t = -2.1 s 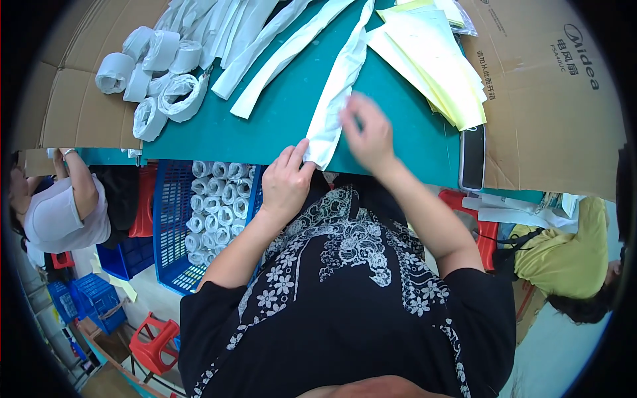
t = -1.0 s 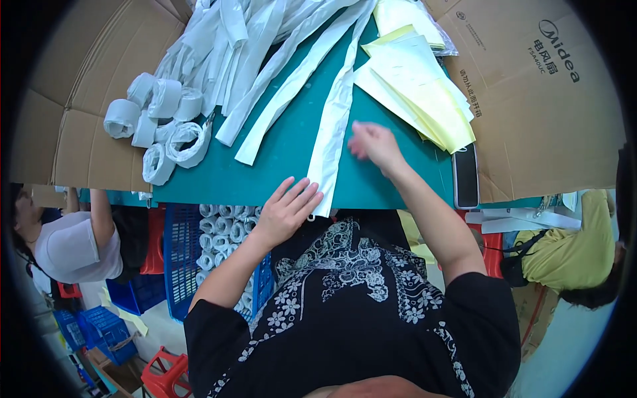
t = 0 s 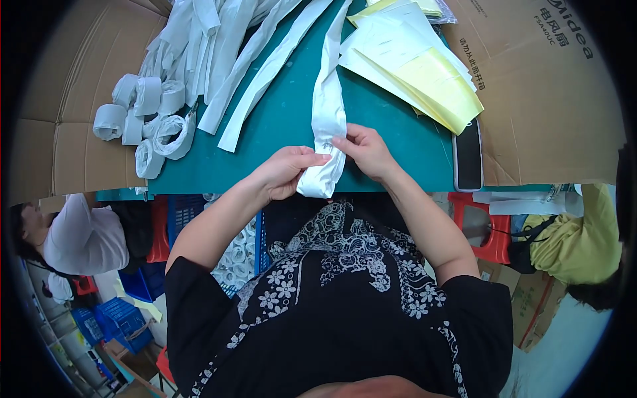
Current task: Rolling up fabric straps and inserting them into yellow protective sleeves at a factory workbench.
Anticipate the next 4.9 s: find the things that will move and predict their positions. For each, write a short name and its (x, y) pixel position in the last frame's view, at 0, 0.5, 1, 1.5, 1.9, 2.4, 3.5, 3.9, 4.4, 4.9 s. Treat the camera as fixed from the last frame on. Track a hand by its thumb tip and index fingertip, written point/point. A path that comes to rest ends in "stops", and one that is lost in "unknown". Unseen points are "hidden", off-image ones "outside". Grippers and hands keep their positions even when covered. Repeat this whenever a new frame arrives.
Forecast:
white wrapped fabric strap: (327, 119) (323, 158) (341, 150) (336, 154) (332, 134) (340, 151) (319, 125) (306, 133) (310, 122) (369, 139)
left hand: (326, 155)/(327, 161) (316, 132)/(330, 151) (332, 182)/(333, 164) (337, 158)/(337, 164) (336, 174)/(334, 151) (339, 194)/(336, 176) (322, 159)/(322, 145) (305, 137)/(312, 133) (321, 146)/(321, 133) (373, 176)/(382, 147)
right hand: (335, 138)/(325, 134) (325, 164)/(331, 160) (345, 161)/(335, 166) (338, 153)/(330, 139) (338, 149)/(332, 157) (337, 138)/(330, 114) (326, 117)/(315, 97) (313, 136)/(310, 97) (330, 131)/(306, 123) (379, 155)/(374, 151)

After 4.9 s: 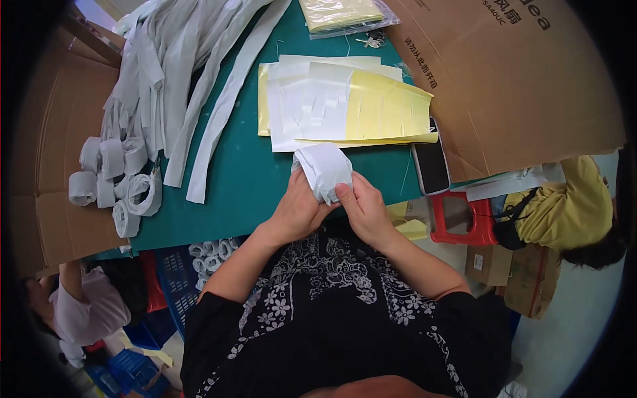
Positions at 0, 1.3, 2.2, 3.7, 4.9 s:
white wrapped fabric strap: (324, 169) (382, 94) (380, 92) (276, 154) (257, 156)
stack of yellow sheets with white stickers: (345, 103) (338, 95) (330, 92) (341, 90) (341, 90)
white sticker strip: hidden hidden (145, 54) (261, 167) (282, 150)
left hand: (336, 203)/(339, 174) (331, 86)/(331, 84) (157, 37)/(159, 34) (278, 180)/(271, 172) (271, 197)/(279, 169)
right hand: (336, 185)/(333, 179) (366, 118)/(377, 113) (372, 116)/(377, 105) (287, 185)/(288, 167) (280, 194)/(275, 172)

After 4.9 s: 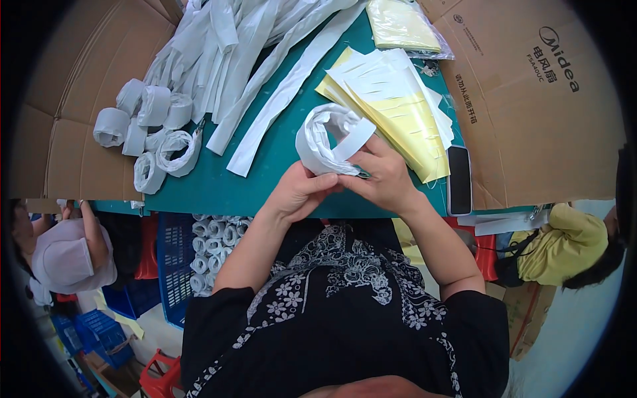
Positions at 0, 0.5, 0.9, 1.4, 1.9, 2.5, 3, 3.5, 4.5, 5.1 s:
white wrapped fabric strap: (329, 139) (329, 177) (346, 174) (354, 201) (350, 199) (326, 197) (166, 134) (158, 141) stops
white wrapped fabric strap: (287, 88) (287, 88) (287, 88) (287, 88) (287, 88) (287, 88) (287, 88) (301, 70) (323, 109) (325, 126)
white sticker strip: (352, 140) (342, 154) (356, 149) (350, 204) (348, 194) hidden hidden hidden hidden hidden
left hand: (334, 180)/(340, 158) (334, 153)/(331, 145) (347, 162)/(347, 156) (335, 210)/(349, 205) (338, 206)/(343, 201) (331, 222)/(333, 164) (183, 155)/(177, 131) (273, 126)/(265, 107) (310, 166)/(306, 153) (316, 206)/(304, 180)
right hand: (340, 180)/(342, 158) (345, 198)/(345, 179) (354, 182)/(346, 174) (355, 186)/(347, 193) (350, 179)/(347, 190) (329, 194)/(327, 189) (338, 149)/(334, 139) (306, 123)/(303, 128) (320, 105)/(317, 106) (318, 119)/(318, 118)

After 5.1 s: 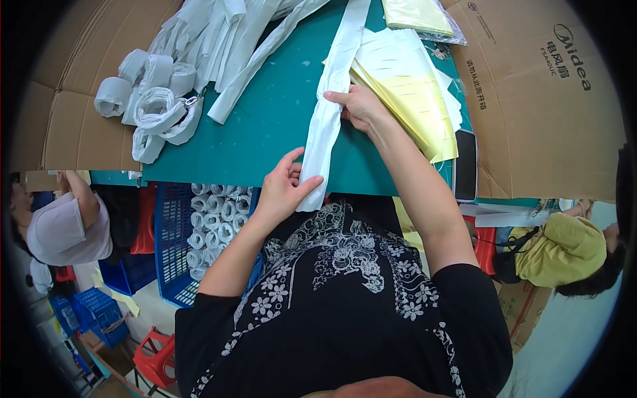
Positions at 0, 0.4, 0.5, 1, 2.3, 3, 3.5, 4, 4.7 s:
white wrapped fabric strap: (330, 101) (340, 103) (326, 112) (333, 120) (311, 112) (317, 115) (305, 120) (340, 54) (369, 88)
left hand: (316, 180)/(305, 153) (327, 168)/(325, 142) (321, 167)/(332, 146) (284, 196)/(287, 195) (286, 195)/(279, 200) (274, 198)/(291, 186) (248, 234)/(248, 231) (278, 148)/(278, 140) (350, 170)/(350, 158)
right hand: (324, 93)/(323, 92) (330, 92)/(328, 97) (343, 85)/(330, 102) (335, 91)/(330, 96) (322, 86)/(321, 93) (322, 94)/(321, 101) (331, 39)/(319, 36) outside (361, 99)/(354, 99)

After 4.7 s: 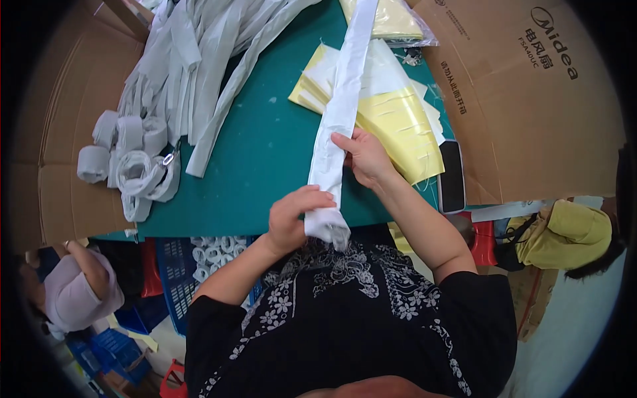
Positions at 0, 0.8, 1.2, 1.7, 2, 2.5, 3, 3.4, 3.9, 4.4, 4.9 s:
white wrapped fabric strap: (336, 129) (328, 186) (337, 167) (329, 186) (320, 173) (329, 177) (326, 164) (325, 180) (328, 194) (321, 158) (416, 153)
left hand: (329, 215)/(327, 204) (324, 175)/(330, 182) (317, 205)/(311, 187) (326, 223)/(324, 216) (314, 170)/(320, 172) (330, 210)/(328, 201) (330, 193)/(327, 181) (321, 188)/(326, 194) (321, 171)/(330, 173) (322, 173)/(325, 156) (338, 121)/(343, 133)
right hand: (333, 134)/(327, 134) (337, 203)/(340, 190) (336, 180)/(329, 183) (334, 188)/(321, 167) (330, 182)/(323, 183) (334, 171)/(321, 153) (328, 170)/(319, 168) (328, 168)/(321, 146) (341, 164)/(319, 151) (327, 195)/(342, 166) (423, 176)/(424, 151)

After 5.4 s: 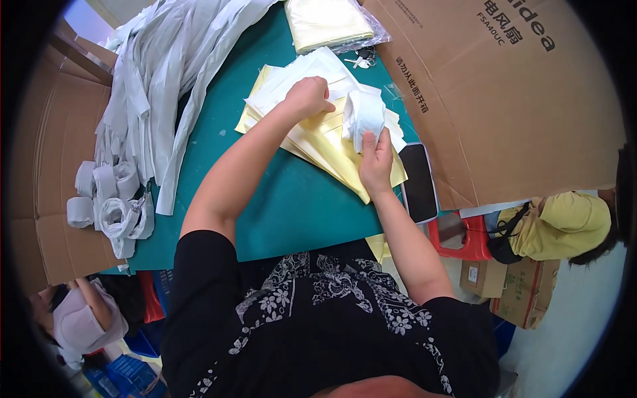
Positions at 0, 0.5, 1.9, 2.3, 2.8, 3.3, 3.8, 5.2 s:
white wrapped fabric strap: (364, 118) (364, 120) (268, 186) (264, 179) (246, 186) (251, 185) (264, 216) (236, 240)
white sticker strip: hidden hidden (269, 203) (238, 192) (257, 220) (275, 186) (261, 225) hidden
left hand: (331, 111)/(323, 101) (327, 113)/(322, 102) (265, 210)/(262, 216) (250, 204)/(242, 199) (251, 232)/(256, 195) (247, 225)/(245, 191) (261, 231)/(264, 222) (215, 232)/(210, 216)
right hand: (371, 131)/(367, 123) (368, 134)/(367, 124) (280, 200)/(279, 183) (265, 213)/(270, 196) (259, 233)/(260, 206) (261, 236)/(258, 214) (271, 225)/(268, 206) (250, 205)/(250, 220)

